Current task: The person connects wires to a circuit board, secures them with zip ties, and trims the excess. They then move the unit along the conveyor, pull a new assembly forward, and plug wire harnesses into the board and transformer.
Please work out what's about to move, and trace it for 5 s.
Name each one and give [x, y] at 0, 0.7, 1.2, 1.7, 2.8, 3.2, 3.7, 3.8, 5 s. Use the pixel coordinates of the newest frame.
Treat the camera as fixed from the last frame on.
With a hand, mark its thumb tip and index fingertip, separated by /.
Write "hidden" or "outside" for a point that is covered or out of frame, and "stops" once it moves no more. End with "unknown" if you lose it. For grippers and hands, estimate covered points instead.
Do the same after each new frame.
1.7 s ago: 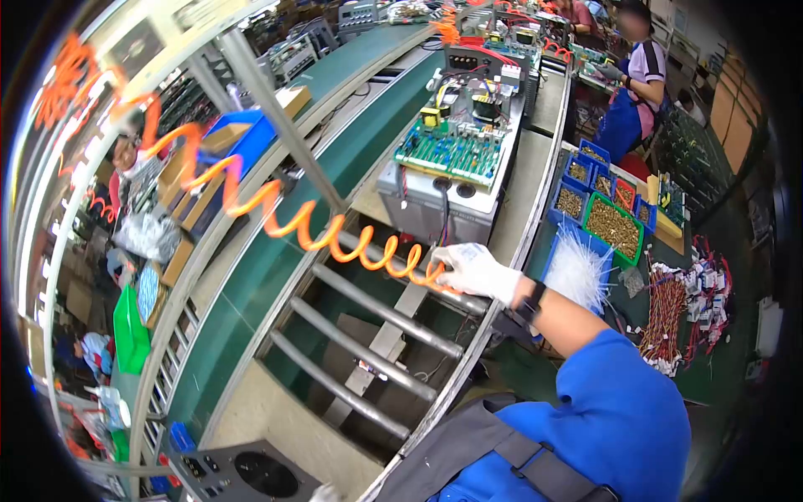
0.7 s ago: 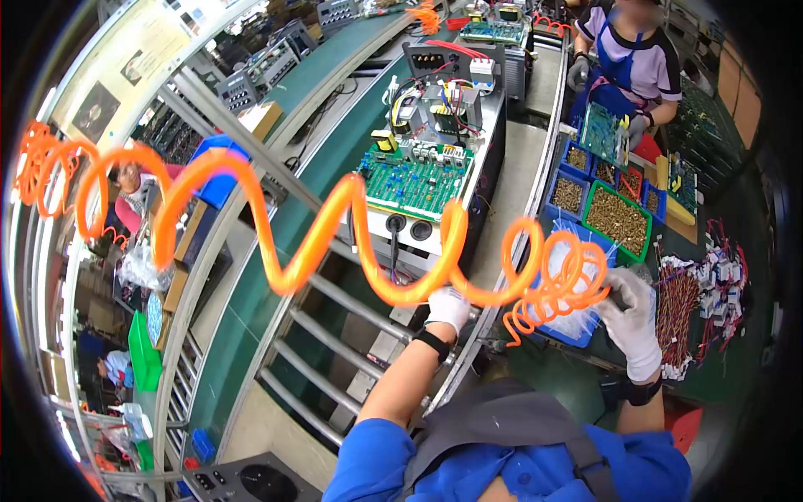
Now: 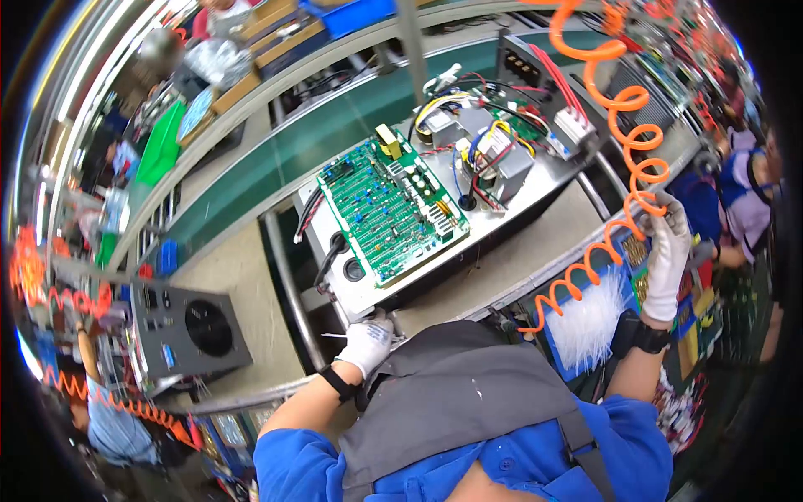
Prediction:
orange coiled air hose: [634, 132] [568, 39] stops
metal chassis assembly with green circuit board and transformer: [439, 186] [444, 193] [443, 191] [440, 196] [425, 170] [426, 175] [433, 184] [426, 183] [426, 183]
red and black twisted wire with connector: [305, 218] [305, 218] [298, 221] [298, 187] [289, 212] stops
blue, yellow and red wire harness with black sleeve: [322, 272] [322, 272] [322, 272] [322, 272] [322, 272] [322, 272] [322, 272] [322, 272] [292, 302]
left hand: [387, 333]/[386, 330] [290, 274]/[290, 261] [277, 229]/[283, 223] [287, 164]/[289, 172] [303, 173]/[312, 186] [314, 176]/[304, 189] [297, 167]/[287, 170] [281, 255]/[275, 240] [338, 309]/[343, 292]
right hand: [659, 210]/[659, 196] [608, 144]/[617, 138] [606, 144]/[609, 139] [610, 172]/[610, 148] [601, 133]/[594, 116] [601, 135]/[594, 119] [606, 125]/[598, 112] [616, 133]/[624, 119] [349, 319]/[331, 303]

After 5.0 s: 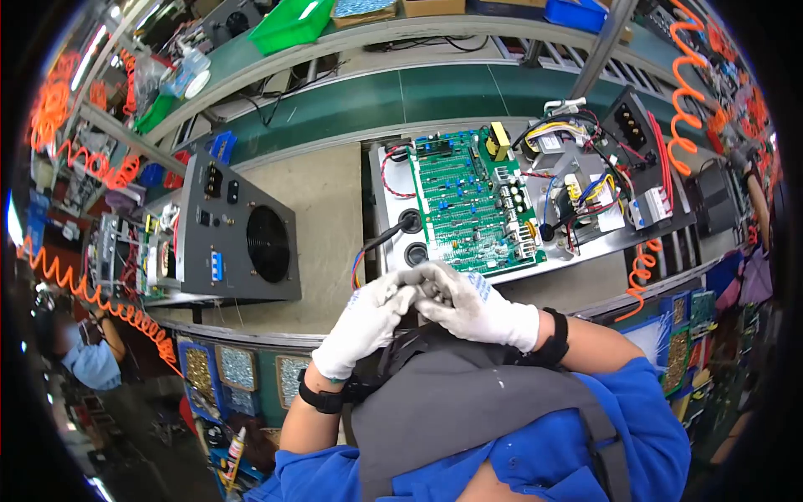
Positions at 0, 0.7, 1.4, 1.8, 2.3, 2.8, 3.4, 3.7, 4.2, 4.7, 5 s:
metal chassis assembly with green circuit board and transformer: [524, 195] [512, 207] [515, 208] [517, 204] [521, 196] stops
blue, yellow and red wire harness with black sleeve: [356, 264] [390, 222] [377, 225] [366, 233] [358, 261] [358, 261] [360, 219] [361, 262] stops
white zip tie: hidden hidden hidden hidden hidden [467, 324] [453, 334] [472, 324] [459, 323] [476, 294] [464, 293]
white zip tie: hidden hidden hidden hidden hidden hidden [304, 267] hidden hidden hidden [349, 294]
left hand: [414, 291]/[419, 273] [453, 250]/[429, 266] [450, 256]/[430, 262] [439, 255]/[424, 267] [463, 308]/[462, 294] [372, 311]/[376, 302] [403, 248]/[385, 253] [346, 283]/[345, 283] [444, 330]/[441, 323] [417, 289]/[416, 264] [418, 282]/[418, 268]
right hand: [421, 304]/[407, 283] [694, 204]/[697, 178] [687, 161]/[685, 157] [684, 162]/[682, 160] [508, 313]/[518, 279] [506, 313]/[508, 307] [508, 327]/[509, 323] [520, 325]/[520, 325] [475, 328]/[469, 316] [486, 304]/[488, 303] [469, 305]/[469, 293]

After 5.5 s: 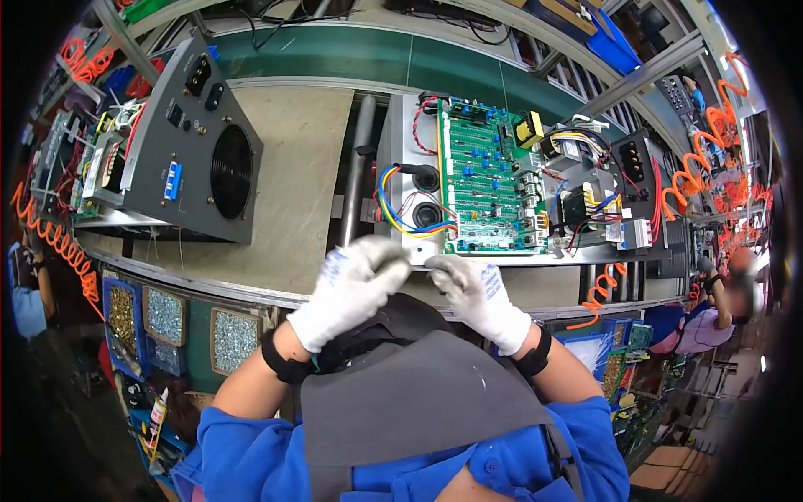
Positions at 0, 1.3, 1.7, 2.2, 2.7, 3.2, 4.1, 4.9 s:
blue, yellow and red wire harness with black sleeve: [388, 213] [395, 236] [394, 230] [398, 232] [393, 234] [394, 236] [385, 230] [454, 241]
thin red, green and black wire bundle: [414, 207] [427, 246] [421, 222] [429, 217] [436, 218] [432, 217] [431, 217] [539, 243]
white zip tie: [420, 269] [421, 271] [426, 266] [432, 259] [450, 274] [441, 267] hidden hidden
left hand: [399, 272]/[403, 257] [408, 278]/[415, 254] [400, 254]/[407, 238] [420, 283]/[430, 264] [433, 279]/[425, 275] [437, 279]/[431, 268] [430, 287]/[426, 283] [548, 327]/[556, 302]
right hand: [435, 277]/[429, 257] [430, 279]/[439, 278] [433, 272]/[437, 261] [441, 270]/[451, 261] [464, 278]/[463, 262] [451, 284]/[447, 271] [454, 271]/[443, 254] [513, 342]/[504, 334]

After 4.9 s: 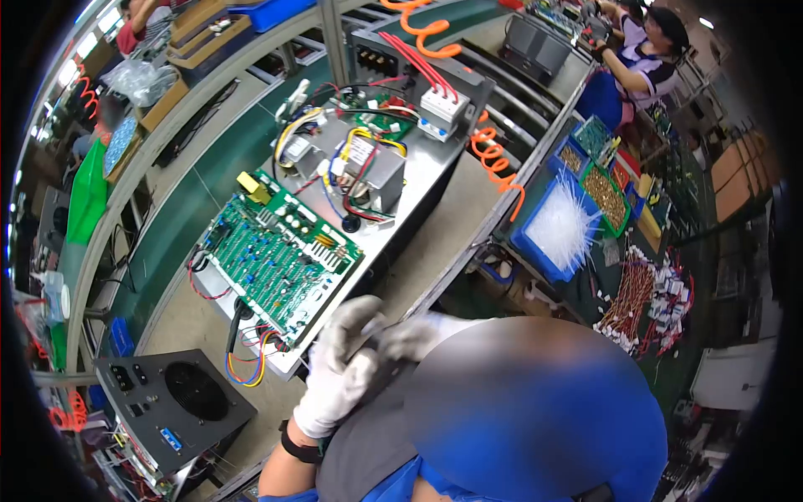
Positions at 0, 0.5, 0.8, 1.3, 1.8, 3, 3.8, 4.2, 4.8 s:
metal chassis assembly with green circuit board and transformer: [320, 213] [320, 213] [315, 216] [286, 262] stops
left hand: [369, 350]/[371, 311] [361, 344]/[351, 327] [351, 365]/[342, 356] [316, 337]/[310, 327] [335, 394]/[328, 397] [312, 392]/[310, 387] [311, 379]/[294, 362] [318, 332]/[338, 339] [323, 356]/[314, 351]
right hand: [403, 349]/[392, 349] [541, 200]/[547, 176] [459, 157]/[462, 125] [444, 211]/[443, 192] [385, 301]/[380, 290] [283, 351]/[279, 352] [314, 352]/[307, 347] [344, 348]/[339, 330] [348, 340]/[344, 338]

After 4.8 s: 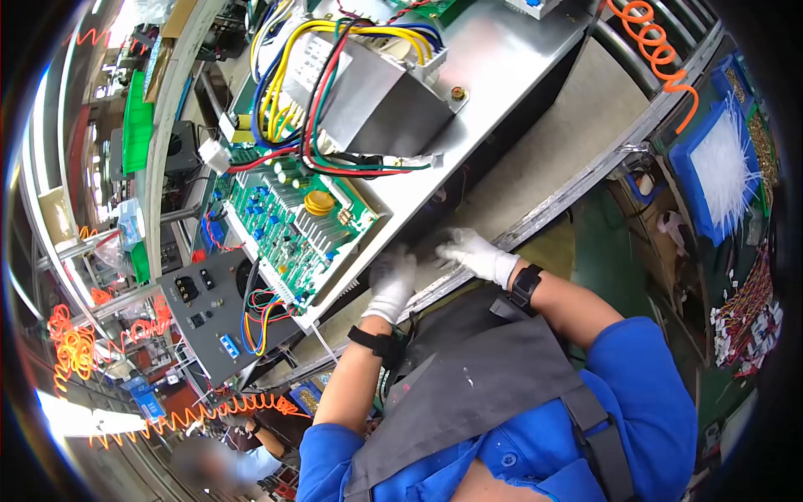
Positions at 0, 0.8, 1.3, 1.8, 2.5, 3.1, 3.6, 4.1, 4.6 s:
white zip tie: [429, 262] hidden hidden hidden [457, 227] [462, 214] hidden hidden hidden
black sleeved cable with connector: hidden hidden hidden hidden hidden hidden [424, 97] [455, 45] [460, 41]
left hand: [409, 259]/[400, 249] [401, 248]/[393, 245] [404, 246]/[395, 237] [401, 249]/[395, 236] [461, 256]/[458, 249] [454, 259]/[452, 257] [450, 250]/[455, 259] [423, 291]/[424, 291] [442, 291]/[441, 291]
right hand: [439, 248]/[437, 242] [454, 207]/[458, 200] [452, 201]/[454, 201] [464, 205]/[467, 216] [464, 273]/[459, 272] [457, 256]/[456, 250] [513, 176]/[521, 167] [510, 133]/[504, 119] [515, 125]/[502, 115]

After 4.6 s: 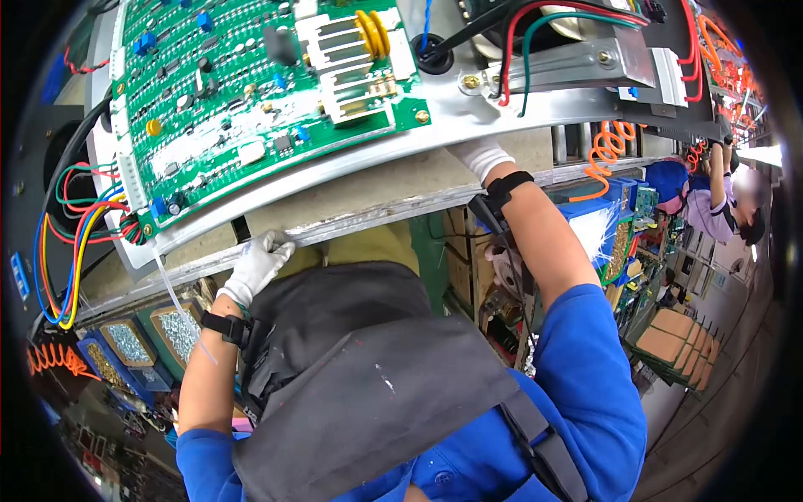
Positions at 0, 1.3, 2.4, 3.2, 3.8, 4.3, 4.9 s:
metal chassis assembly with green circuit board and transformer: [401, 63] [401, 63] [401, 63] [391, 16] [385, 19] [385, 7] [385, 7]
black sleeved cable with connector: [474, 28] [411, 60] [402, 26] [456, 21] [445, 14] [392, 43] [373, 41]
left hand: [290, 247]/[286, 246] [381, 279]/[369, 234] unknown
right hand: [449, 117]/[439, 101] [450, 169]/[449, 148] unknown

